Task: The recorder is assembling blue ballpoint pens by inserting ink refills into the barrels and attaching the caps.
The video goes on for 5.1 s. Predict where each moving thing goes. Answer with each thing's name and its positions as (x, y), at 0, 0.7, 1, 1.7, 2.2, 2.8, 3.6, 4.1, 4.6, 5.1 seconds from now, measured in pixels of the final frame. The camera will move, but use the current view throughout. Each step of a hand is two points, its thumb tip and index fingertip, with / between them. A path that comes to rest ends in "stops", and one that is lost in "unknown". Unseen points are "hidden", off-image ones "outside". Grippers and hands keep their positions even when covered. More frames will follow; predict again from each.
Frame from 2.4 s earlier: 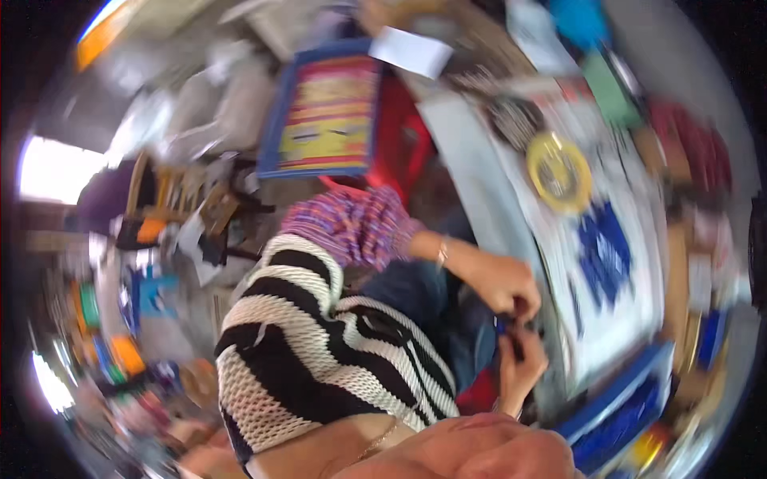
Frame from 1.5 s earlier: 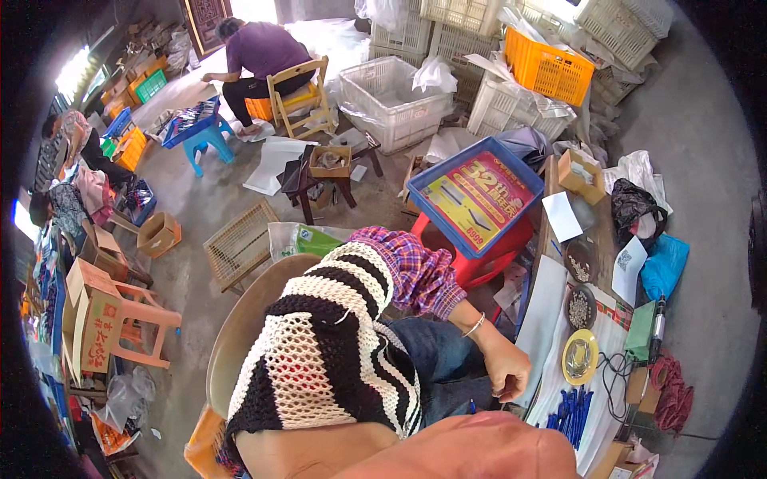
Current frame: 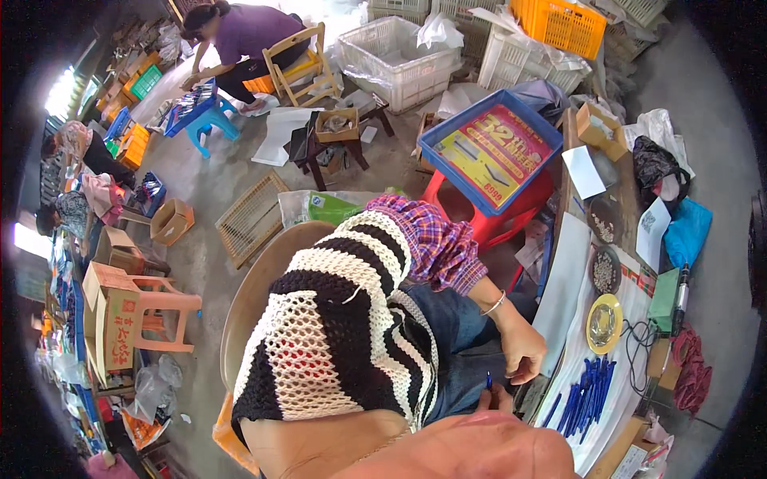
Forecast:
blue pen barrel: (489, 383) (497, 383) (496, 386) (505, 384) (521, 390) (523, 387) (551, 336) (551, 314) (552, 318) (561, 350)
left hand: (506, 376)/(510, 384) (509, 373)/(510, 379) (506, 375)/(507, 379) (509, 373)/(512, 378) (519, 377)/(526, 384) (520, 380)/(525, 382) (551, 332)/(552, 335) (548, 310)/(553, 310) (549, 314)/(552, 315) (556, 346)/(564, 348)
right hand: (484, 395)/(491, 389) (492, 392)/(505, 387) (492, 393)/(504, 389) (499, 391)/(510, 388) (514, 401)/(523, 396) (514, 395)/(525, 394) (551, 370)/(560, 361) (590, 301)/(594, 292) (594, 300)/(597, 297) (537, 359)/(541, 357)

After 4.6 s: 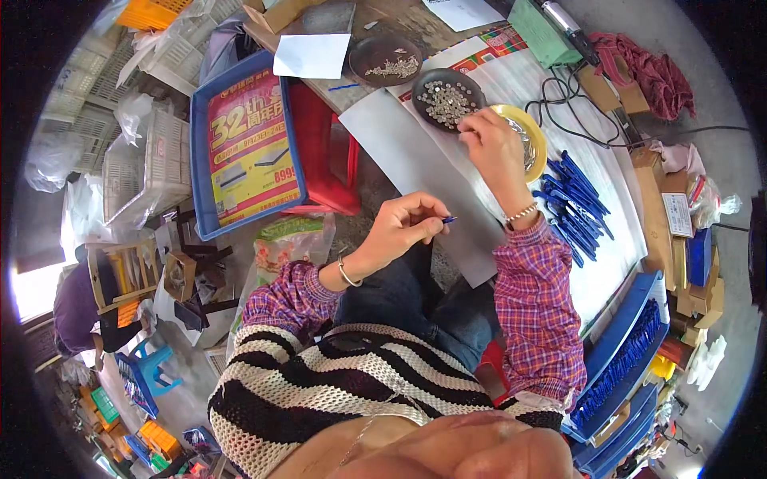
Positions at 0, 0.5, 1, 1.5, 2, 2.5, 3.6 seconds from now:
blue pen barrel: (447, 220) (492, 234) (511, 259) (511, 268) (512, 283) stops
left hand: (439, 223)/(444, 217) (482, 239)/(492, 228) (503, 261)/(510, 250) (503, 270)/(512, 263) (502, 284)/(514, 278) (507, 291)/(517, 286) (501, 284)/(513, 278)
right hand: (468, 136)/(467, 129) (479, 271)/(481, 265) (471, 288)/(474, 282) (478, 297)/(477, 291) (519, 289)/(515, 282) (518, 292)/(518, 288) (521, 289)/(519, 280)

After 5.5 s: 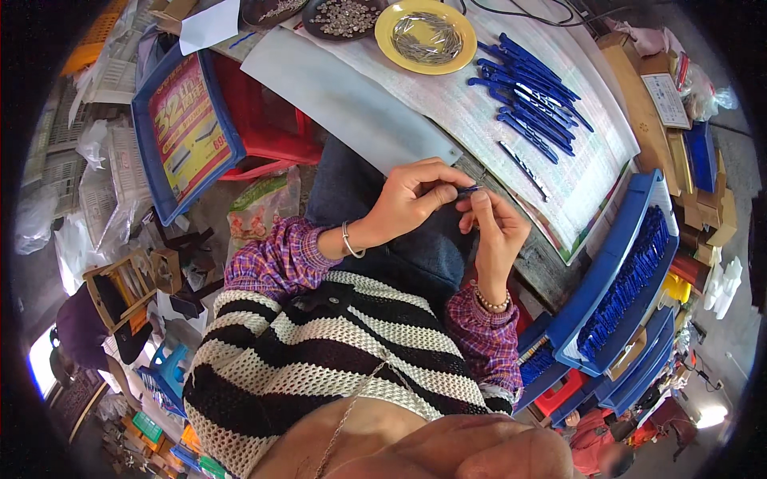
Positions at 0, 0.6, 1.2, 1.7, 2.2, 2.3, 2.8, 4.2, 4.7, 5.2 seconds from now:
blue pen barrel: (466, 190) (466, 192) (470, 195) (465, 198) (463, 201) (461, 200) (448, 185) (372, 108) (463, 217) (457, 218)
left hand: (449, 191)/(465, 184) (451, 192)/(466, 185) (456, 197)/(470, 191) (454, 201)/(467, 196) (452, 203)/(462, 197) (450, 201)/(460, 195) (437, 187)/(450, 180) (435, 151)/(441, 145) (455, 210)/(459, 204) (449, 214)/(458, 213)
right hand: (477, 194)/(470, 189) (468, 198)/(468, 194) (492, 195)/(500, 183) (542, 213)/(538, 217) (562, 219)/(547, 247) (536, 237)/(513, 256) (458, 274)/(450, 268) (440, 266)/(434, 266) (449, 247)/(443, 236) (460, 228)/(459, 218)

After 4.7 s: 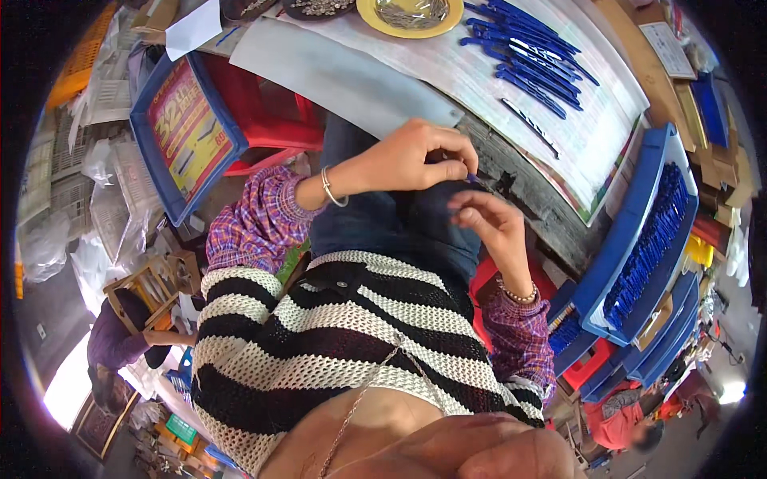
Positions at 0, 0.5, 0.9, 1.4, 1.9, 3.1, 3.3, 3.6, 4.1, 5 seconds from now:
blue pen barrel: (471, 178) (466, 181) (501, 214) (563, 354) hidden hidden hidden hidden hidden hidden
left hand: (462, 171)/(466, 165) (457, 177)/(466, 175) (477, 207)/(495, 201) (470, 214)/(481, 217) (459, 218)/(466, 219) (476, 288)/(481, 289) (479, 284)/(485, 286) (478, 284)/(489, 287) (473, 280)/(481, 282) (498, 229)/(529, 228)
right hand: (462, 212)/(455, 202) (470, 191)/(468, 182) (520, 225)/(517, 215) (572, 351)/(571, 343) (510, 377)/(512, 377) (329, 277)/(321, 267) (352, 276)/(344, 264) (408, 278)/(404, 261) (587, 270)/(587, 250) (608, 198)/(608, 179)

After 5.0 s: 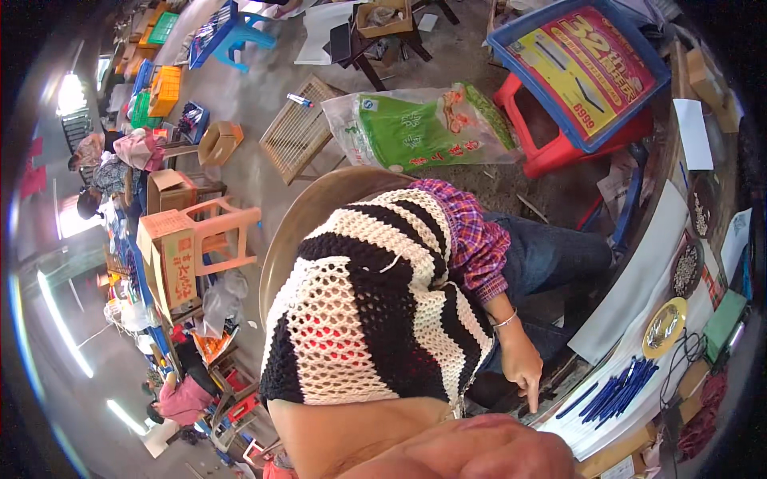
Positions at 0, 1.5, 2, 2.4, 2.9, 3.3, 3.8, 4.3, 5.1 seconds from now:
blue pen barrel: (576, 401) (576, 400) (554, 419) (555, 428) (551, 397) (557, 395) (557, 397) (549, 389) (546, 384)
thin silver metal pin: hidden hidden hidden hidden hidden (619, 370) (567, 389) stops
left hand: (520, 390)/(523, 410) (527, 374)/(529, 375) (640, 332)/(644, 335) (660, 313)/(661, 318) (661, 315)/(662, 315) (614, 371)/(616, 375) (568, 382)/(569, 392) stops
right hand: (537, 448)/(546, 444) (565, 406)/(573, 407) (541, 433)/(544, 432) (539, 423)/(551, 411) (541, 398)/(545, 385) (552, 394)/(558, 381) (552, 397)/(554, 385) (541, 388)/(548, 386) (537, 383)/(544, 378)

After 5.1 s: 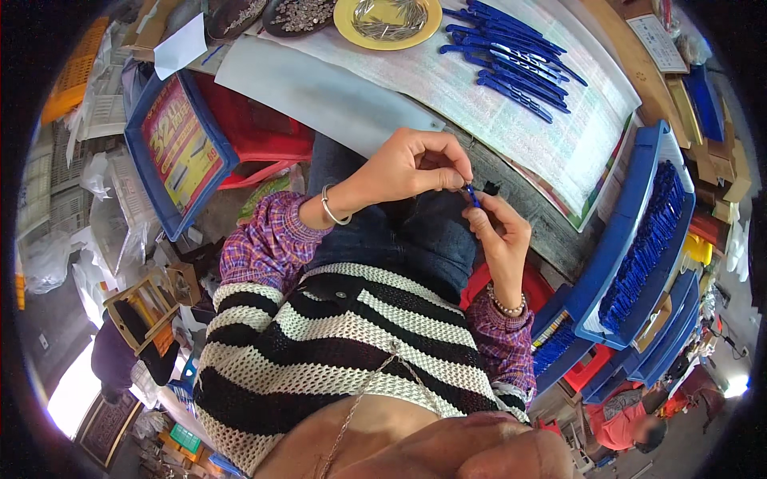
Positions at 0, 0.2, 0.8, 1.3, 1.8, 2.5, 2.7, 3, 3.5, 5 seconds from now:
blue pen barrel: (473, 199) (475, 200) (468, 199) (481, 202) (459, 204) (456, 209) (462, 224) (470, 228) (472, 227) (438, 203)
thin silver metal pin: (466, 186) (468, 188) hidden hidden hidden (434, 202) (423, 222) (423, 230) hidden hidden
left hand: (461, 183)/(465, 179) (455, 186)/(462, 181) (462, 177)/(468, 175) (287, 21)/(291, 10) (241, 18)/(243, 12) (262, 24)/(262, 23) (347, 109)/(351, 100) (416, 209)/(425, 203) (424, 235)/(430, 226) (427, 212)/(433, 203)
right hand: (471, 212)/(469, 197) (471, 211)/(470, 196) (468, 212)/(467, 197) (480, 210)/(476, 195) (463, 208)/(455, 201) (458, 215)/(463, 200) (458, 222)/(459, 214) (461, 229)/(460, 223) (464, 239)/(456, 220) (436, 212)/(440, 197)

